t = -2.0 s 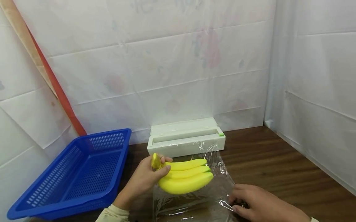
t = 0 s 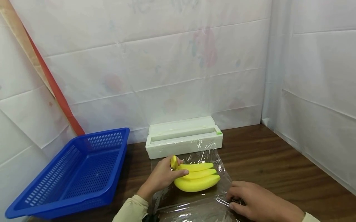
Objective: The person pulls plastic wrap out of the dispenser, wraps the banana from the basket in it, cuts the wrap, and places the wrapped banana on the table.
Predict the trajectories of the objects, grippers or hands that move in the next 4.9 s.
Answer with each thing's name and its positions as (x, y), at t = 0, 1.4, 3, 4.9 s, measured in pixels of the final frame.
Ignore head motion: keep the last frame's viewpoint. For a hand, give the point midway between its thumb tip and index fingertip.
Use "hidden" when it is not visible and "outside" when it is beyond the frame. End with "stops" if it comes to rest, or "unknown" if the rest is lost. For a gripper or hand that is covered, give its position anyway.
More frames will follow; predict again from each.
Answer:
left hand: (180, 169) (180, 170) (179, 166) outside

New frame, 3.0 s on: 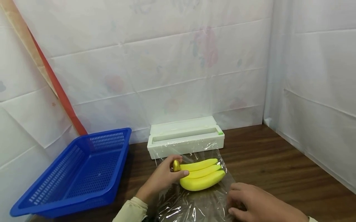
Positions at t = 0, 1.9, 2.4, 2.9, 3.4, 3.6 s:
clear plastic wrap sheet: hidden (196, 194) (197, 193) (194, 184) (194, 176) (195, 173)
left hand: (180, 166) outside (162, 211) (161, 191) (160, 173) (162, 167)

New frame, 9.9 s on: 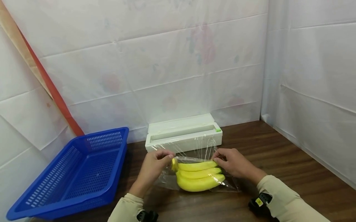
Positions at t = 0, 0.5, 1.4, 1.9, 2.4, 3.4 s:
left hand: (169, 156) (170, 159) (175, 165) stops
right hand: (209, 161) (210, 161) (213, 160) (212, 160) (216, 165) (215, 164)

